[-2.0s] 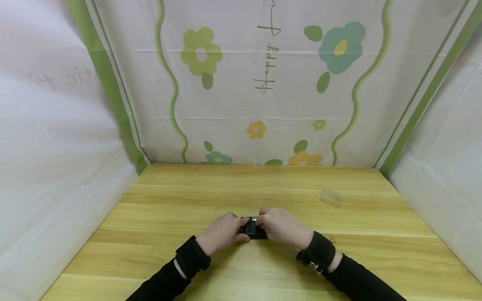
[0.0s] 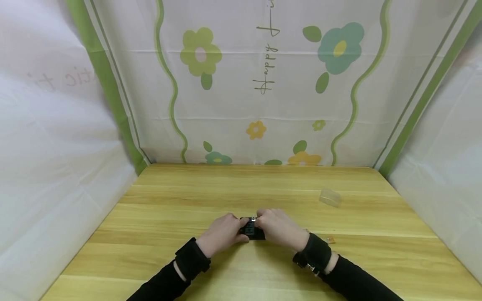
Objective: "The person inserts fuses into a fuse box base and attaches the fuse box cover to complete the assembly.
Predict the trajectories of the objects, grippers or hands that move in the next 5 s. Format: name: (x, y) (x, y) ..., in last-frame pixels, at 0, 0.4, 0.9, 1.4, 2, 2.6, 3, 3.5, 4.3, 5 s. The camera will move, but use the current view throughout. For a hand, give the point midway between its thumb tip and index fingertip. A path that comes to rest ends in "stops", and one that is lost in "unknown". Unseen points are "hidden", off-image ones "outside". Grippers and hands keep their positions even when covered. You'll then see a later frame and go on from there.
right hand: (260, 230) (259, 229) (259, 229) (259, 229) (258, 229) (258, 230) (258, 228) (263, 219) (276, 216) (293, 215)

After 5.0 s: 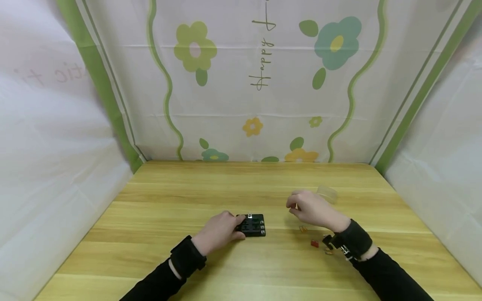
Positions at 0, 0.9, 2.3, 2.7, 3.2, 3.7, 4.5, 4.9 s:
right hand: (289, 212) (305, 211) (303, 230) stops

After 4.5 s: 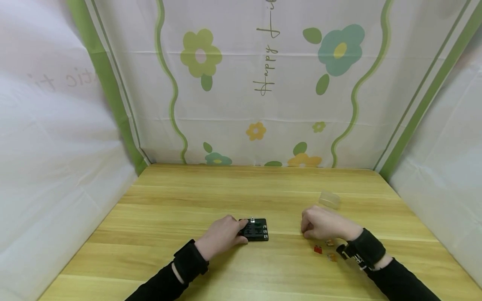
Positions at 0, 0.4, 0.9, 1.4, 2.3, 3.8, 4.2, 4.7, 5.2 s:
orange blade fuse: hidden hidden hidden hidden hidden (295, 217) (292, 217) (286, 217) (273, 219)
right hand: (306, 239) (305, 238) (304, 237) (303, 237) (301, 233) (296, 219) (293, 220) (287, 222) (274, 222)

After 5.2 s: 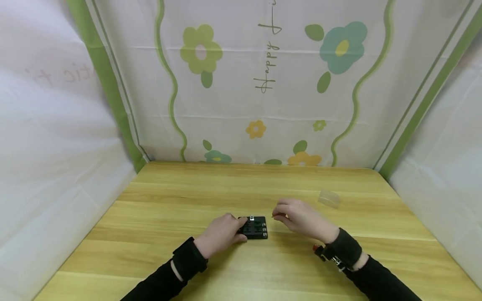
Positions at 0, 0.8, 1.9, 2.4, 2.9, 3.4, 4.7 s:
orange blade fuse: (273, 217) (264, 222) (254, 224) hidden hidden hidden hidden
right hand: (274, 221) (264, 226) (254, 227) (257, 231) stops

